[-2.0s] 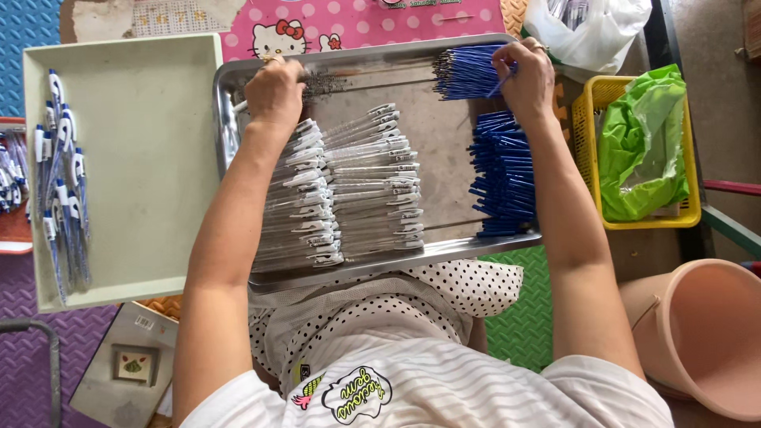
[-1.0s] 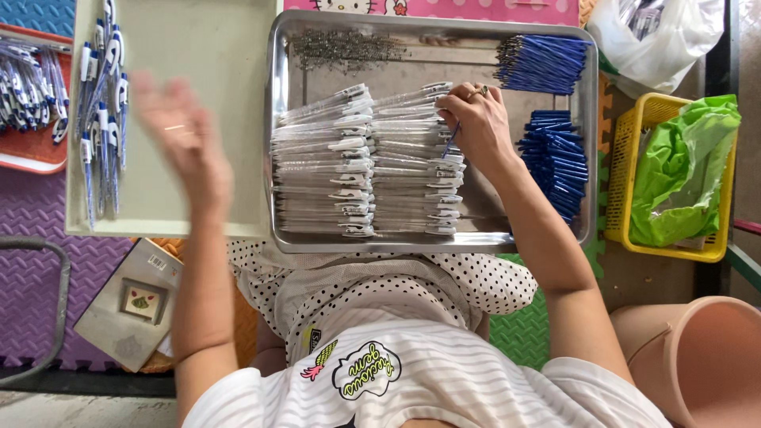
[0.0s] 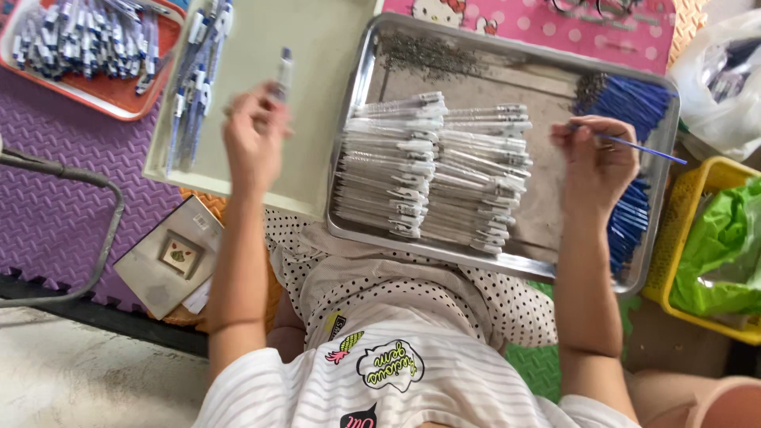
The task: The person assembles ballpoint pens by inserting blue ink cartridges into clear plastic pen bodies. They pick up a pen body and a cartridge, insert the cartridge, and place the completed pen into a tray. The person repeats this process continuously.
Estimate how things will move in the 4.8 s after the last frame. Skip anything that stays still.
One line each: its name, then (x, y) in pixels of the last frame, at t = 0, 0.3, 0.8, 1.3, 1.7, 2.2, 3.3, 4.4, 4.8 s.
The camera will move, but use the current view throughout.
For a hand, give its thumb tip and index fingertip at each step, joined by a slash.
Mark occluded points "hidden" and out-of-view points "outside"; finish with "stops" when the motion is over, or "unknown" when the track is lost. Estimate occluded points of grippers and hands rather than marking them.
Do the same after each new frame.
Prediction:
thin blue ink refill: (630, 144) (554, 241) (517, 276) (521, 290) (509, 264) (552, 225) (646, 255) (523, 240) (530, 238)
clear pen with white clip: (279, 93) (412, 187) (445, 225) (445, 231) (440, 219) (468, 241) (465, 239) (471, 178) (472, 163)
blue pen plunger: (285, 56) (420, 154) (455, 193) (455, 205) (451, 186) (497, 207) (625, 222) hidden hidden
left hand: (287, 109)/(275, 92) (415, 213)/(399, 188) (431, 244)/(441, 207) (434, 247)/(441, 211) (431, 237)/(439, 203) (452, 253)/(471, 226) (456, 246)/(475, 220) (470, 172)/(472, 156) (471, 152)/(475, 137)
right hand: (581, 126)/(586, 129) (474, 232)/(498, 235) (454, 240)/(466, 247) (457, 237)/(464, 249) (495, 258)/(471, 247) (497, 203)/(489, 208) (636, 230)/(642, 224) (494, 218)/(492, 211) (505, 217)/(503, 212)

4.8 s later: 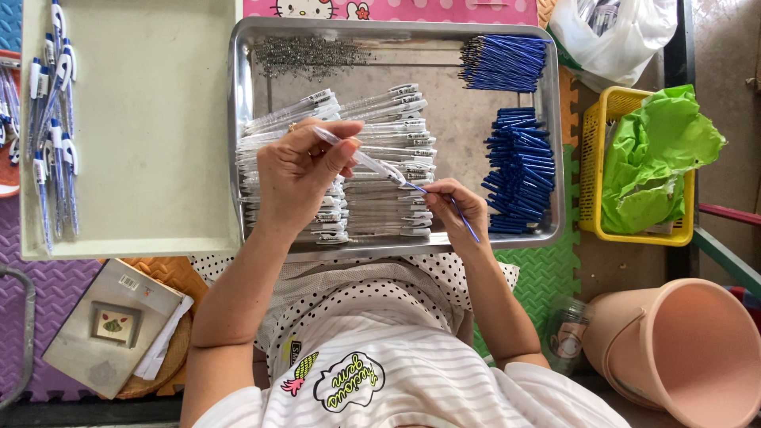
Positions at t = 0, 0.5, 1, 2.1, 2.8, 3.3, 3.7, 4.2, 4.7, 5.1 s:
thin blue ink refill: (455, 209) (468, 223) (538, 111) (435, 142) (467, 124) (491, 110) (485, 153) (443, 273) (426, 303) (403, 312)
clear pen with white clip: (360, 157) (351, 192) (305, 50) (386, 101) hidden hidden hidden hidden hidden hidden
clear pen with white clip: hidden hidden hidden hidden (62, 179) (72, 183) (274, 217) (358, 247) (351, 243) (344, 226)
blue pen plunger: hidden hidden hidden hidden hidden hidden (251, 163) (344, 214) (338, 224) (329, 196)
left hand: (355, 147)/(356, 130) (398, 190)/(394, 194) (349, 52)/(340, 47) (281, 95)/(260, 41) (79, 166)/(56, 154) (81, 170)/(49, 165) (280, 230)/(272, 203) (363, 264)/(358, 223) (360, 259)/(350, 228) (358, 245)/(346, 212)
right hand: (427, 195)/(424, 191) (435, 197)/(431, 193) (521, 89)/(518, 88) (411, 106)/(407, 101) (486, 85)/(461, 91) (524, 72)/(487, 100) (456, 172)/(464, 163) (366, 261)/(381, 265) (364, 251)/(360, 266) (356, 251)/(350, 262)

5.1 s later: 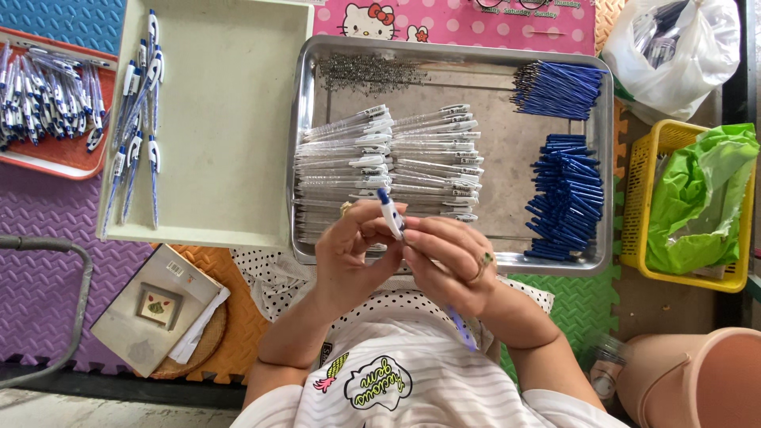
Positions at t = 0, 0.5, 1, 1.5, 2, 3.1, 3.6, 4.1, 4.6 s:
thin blue ink refill: (452, 311) (474, 220) (542, 216) (512, 260) (603, 218) (475, 242) (492, 237) (499, 243) (577, 104)
clear pen with white clip: (395, 226) (424, 249) (427, 275) (419, 256) (387, 252) (401, 193) (363, 178) (393, 199) (370, 55)
blue pen plunger: (383, 196) (423, 201) (475, 208) (461, 212) (581, 189) hidden hidden hidden hidden
thin blue ink refill: hidden hidden (456, 238) hidden hidden hidden hidden (451, 213) hidden
left hand: (406, 245)/(398, 212) (429, 264)/(437, 230) (433, 285)/(452, 252) (422, 270)/(434, 240) (388, 260)/(391, 221) (400, 196)/(408, 188) (373, 169)/(388, 172) (418, 208)/(418, 214) (388, 59)/(386, 51)
right hand: (410, 248)/(405, 258) (431, 216)/(437, 204) (486, 185)/(468, 191) (488, 217)/(485, 210) (597, 195)/(601, 192) (449, 230)/(445, 221) (464, 230)/(463, 222) (473, 217)/(469, 213) (582, 75)/(576, 72)

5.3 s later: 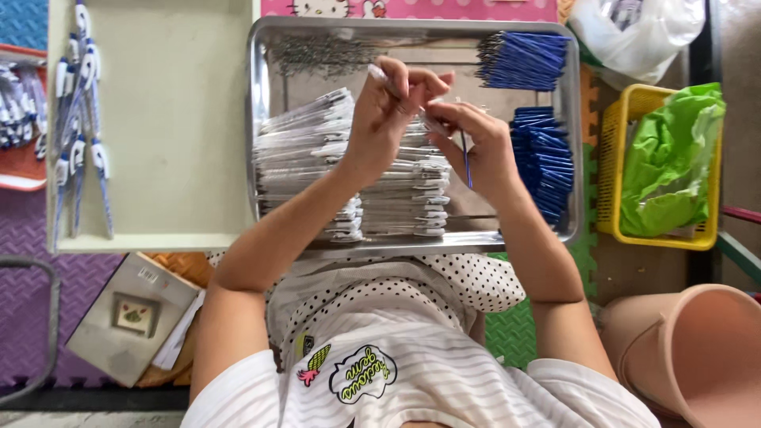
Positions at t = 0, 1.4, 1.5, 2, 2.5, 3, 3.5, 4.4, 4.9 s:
thin blue ink refill: (465, 152) (483, 169) (454, 224) (426, 273) (422, 284) (419, 295) (438, 271) (450, 227) (539, 200)
clear pen with white clip: (103, 187) (273, 210) (321, 223) (362, 237) (358, 239) (353, 245) (354, 233) (377, 265) (395, 272)
blue pen plunger: hidden (237, 164) (293, 182) (347, 208) (346, 218) (343, 234) (345, 188) (396, 223) (486, 183)
left hand: (416, 89)/(402, 94) (275, 219)/(278, 202) (326, 233)/(325, 203) (369, 251)/(367, 223) (366, 251)/(364, 224) (359, 250)/(354, 231) (362, 250)/(358, 225) (381, 274)/(394, 257) (397, 285)/(408, 267)
right hand: (432, 124)/(429, 110) (472, 165)/(462, 177) (419, 229)/(423, 231) (374, 253)/(397, 265) (366, 251)/(378, 265) (361, 250)/(372, 264) (409, 252)/(389, 260) (398, 210)/(387, 219) (515, 163)/(488, 168)

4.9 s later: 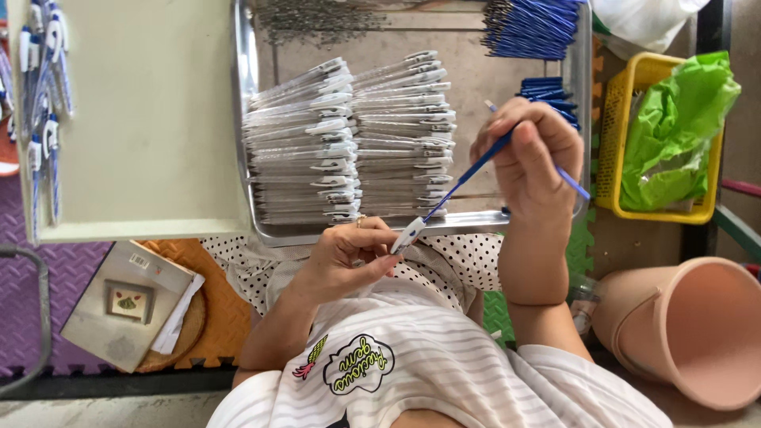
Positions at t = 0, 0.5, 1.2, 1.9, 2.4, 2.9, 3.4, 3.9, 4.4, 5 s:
thin blue ink refill: (553, 166) (611, 154) (499, 222) (474, 182) (492, 179) (521, 170) (517, 167) (518, 169) (477, 189) (552, 34)
clear pen with white clip: (395, 247) (372, 219) (409, 222) (364, 146) (324, 114) (366, 195) (368, 198) (320, 111) (262, 4) (267, 162)
blue pen plunger: (493, 149) (565, 113) hidden hidden hidden hidden hidden hidden hidden hidden
thin blue ink refill: (447, 196) hidden hidden hidden hidden hidden hidden hidden (431, 155) (528, 16)
left hand: (397, 261)/(409, 242) (377, 229)/(388, 208) (402, 234)/(415, 214) (333, 131)/(339, 117) (276, 97)/(292, 95) (389, 191)/(399, 195) (392, 197)/(398, 202) (331, 56)/(336, 63) outside (236, 134)/(233, 116)
right hand: (527, 125)/(496, 132) (592, 119)/(594, 112) (456, 202)/(452, 177) (454, 172)/(447, 166) (473, 165)/(468, 163) (518, 158)/(515, 152) (515, 156)/(511, 151) (507, 160)/(506, 156) (456, 164)/(455, 157) (559, 1)/outside

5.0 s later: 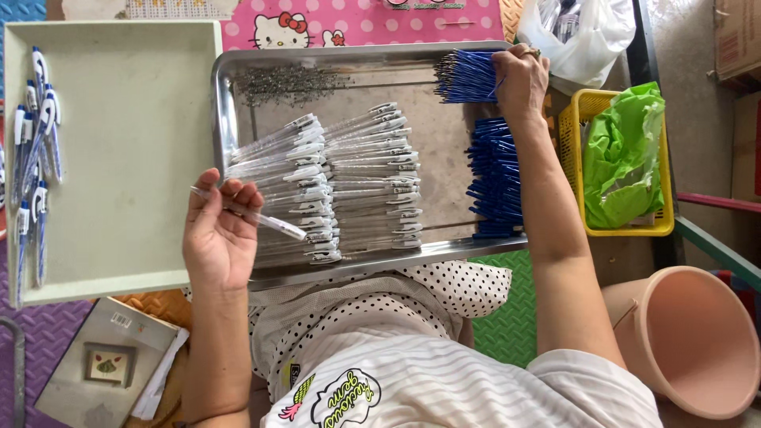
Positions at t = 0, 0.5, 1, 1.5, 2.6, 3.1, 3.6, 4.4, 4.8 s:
thin blue ink refill: (496, 87) (410, 253) (447, 201) (483, 149) (487, 185) (498, 197) (504, 202) (436, 277) (424, 285)
clear pen with white clip: (250, 214) (338, 231) hidden hidden hidden hidden hidden hidden hidden
clear pen with white clip: hidden hidden hidden hidden hidden hidden (34, 240) (52, 214) (52, 214)
left hand: (220, 191)/(218, 176) (287, 253)/(266, 221) (50, 270)/(13, 262) (54, 231)/(40, 219) outside outside (27, 286)/(17, 287) (323, 274)/(333, 231) (334, 280)/(345, 244)
right hand: (497, 61)/(493, 50) (369, 233)/(362, 219) (416, 164)/(406, 150) (456, 146)/(466, 144) (474, 177)/(481, 178) (477, 185)/(484, 185) (484, 190)/(492, 193) (386, 280)/(412, 275) (368, 283)/(390, 281)

